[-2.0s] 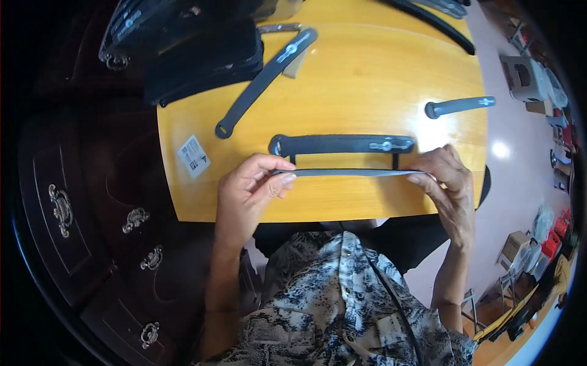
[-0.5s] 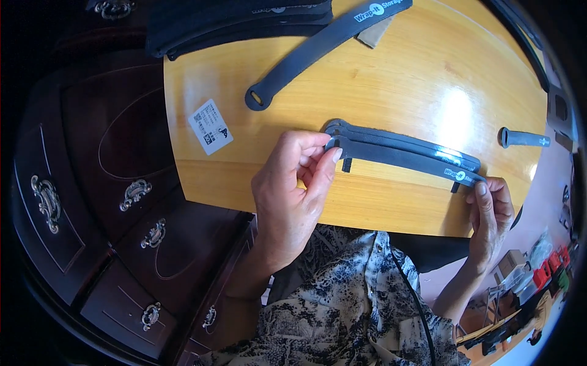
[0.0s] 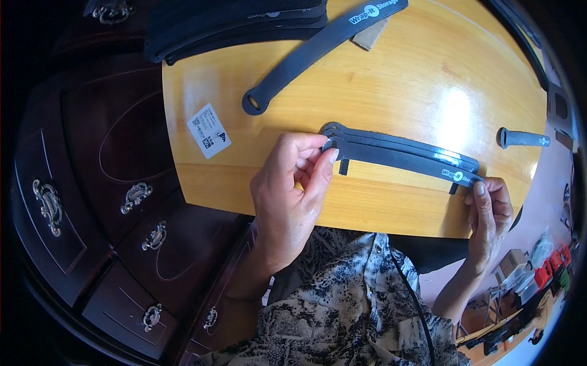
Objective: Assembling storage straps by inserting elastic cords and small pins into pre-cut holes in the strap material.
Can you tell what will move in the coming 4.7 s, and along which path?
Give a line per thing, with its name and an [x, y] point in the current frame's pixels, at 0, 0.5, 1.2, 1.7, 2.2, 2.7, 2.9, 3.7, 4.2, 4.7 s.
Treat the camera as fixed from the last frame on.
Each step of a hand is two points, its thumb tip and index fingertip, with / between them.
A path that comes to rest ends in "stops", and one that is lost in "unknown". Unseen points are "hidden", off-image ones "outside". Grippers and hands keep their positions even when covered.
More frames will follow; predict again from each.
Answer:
dark gray logo strap: [406, 161] [410, 163] [415, 164] [417, 161] [416, 157] [426, 144] [411, 139] [405, 140] stops
dark gray logo strap: [525, 138] [525, 138] [525, 138] [525, 138] [525, 138] [525, 138] [525, 138] [518, 125] [516, 129] [431, 209]
left hand: [333, 153]/[320, 141] [335, 151]/[323, 142] [330, 153]/[320, 140] [329, 154]/[322, 141] [328, 144]/[327, 138] [407, 182]/[438, 148] [411, 182]/[443, 137] [408, 175]/[439, 129] [433, 182]/[462, 138] [379, 200]/[388, 188]
right hand: [481, 183]/[478, 186] [480, 184]/[478, 190] [474, 178]/[475, 186] [474, 177]/[475, 185] [472, 167]/[475, 172] [456, 163]/[460, 168] [449, 147]/[455, 156] [518, 137]/[522, 119] [520, 140]/[525, 138] [435, 215]/[445, 204]

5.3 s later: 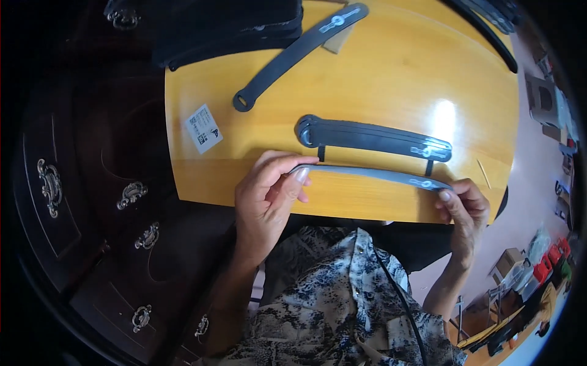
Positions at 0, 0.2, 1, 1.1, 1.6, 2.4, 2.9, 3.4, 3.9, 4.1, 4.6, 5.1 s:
dark gray logo strap: [376, 173] [371, 165] [370, 152] [369, 152] [364, 152] [368, 148] [382, 147] [381, 147] [380, 150] [380, 149] [384, 148] [391, 142]
left hand: [302, 170]/[309, 159] [298, 167]/[297, 157] [299, 154]/[292, 142] [299, 154]/[289, 144] [297, 153]/[288, 145] [295, 154]/[284, 146] [291, 151]/[283, 145] [291, 153]/[284, 151] [294, 152]/[291, 148] [295, 143]/[294, 143] [365, 172]/[387, 126] [369, 172]/[389, 130]
right hand: [445, 190]/[443, 192] [447, 188]/[450, 192] [458, 177]/[455, 177] [457, 176]/[454, 177] [455, 174]/[451, 177] [449, 170]/[446, 177] [443, 169]/[443, 177] [442, 168]/[443, 178] [442, 160]/[450, 167] [443, 156]/[449, 161] [400, 144]/[407, 158] [429, 125]/[423, 146]

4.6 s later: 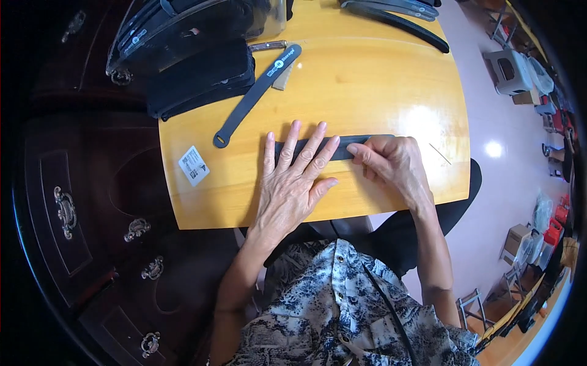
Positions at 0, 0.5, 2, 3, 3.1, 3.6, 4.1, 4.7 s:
dark gray logo strap: [255, 93] [255, 93] [219, 161] [311, 161] [324, 160] [367, 167] [399, 219] [391, 207]
thin wooden toothpick: [440, 154] [440, 154] [474, 196] [452, 202] [449, 202] [413, 248] [437, 235] [428, 235]
left hand: [331, 180]/[338, 137] [336, 180]/[343, 140] [250, 204]/[245, 182] [305, 207]/[332, 182] [321, 212]/[342, 182] [408, 227]/[397, 178] [428, 246]/[433, 222] [425, 227]/[422, 204]
right hand: [353, 149]/[366, 160] [377, 127]/[379, 147] [476, 207]/[475, 193] [452, 210]/[446, 204] [451, 210]/[442, 204] [412, 260]/[417, 252] [430, 252]/[444, 238] [424, 256]/[441, 243]

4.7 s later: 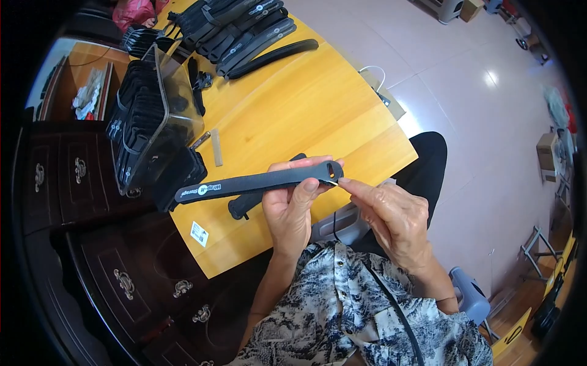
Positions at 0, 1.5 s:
dark gray logo strap: [259, 182] [262, 233]
left hand: [311, 178]/[309, 161] [312, 187]/[283, 177]
right hand: [357, 203]/[349, 180] [336, 197]/[332, 185]

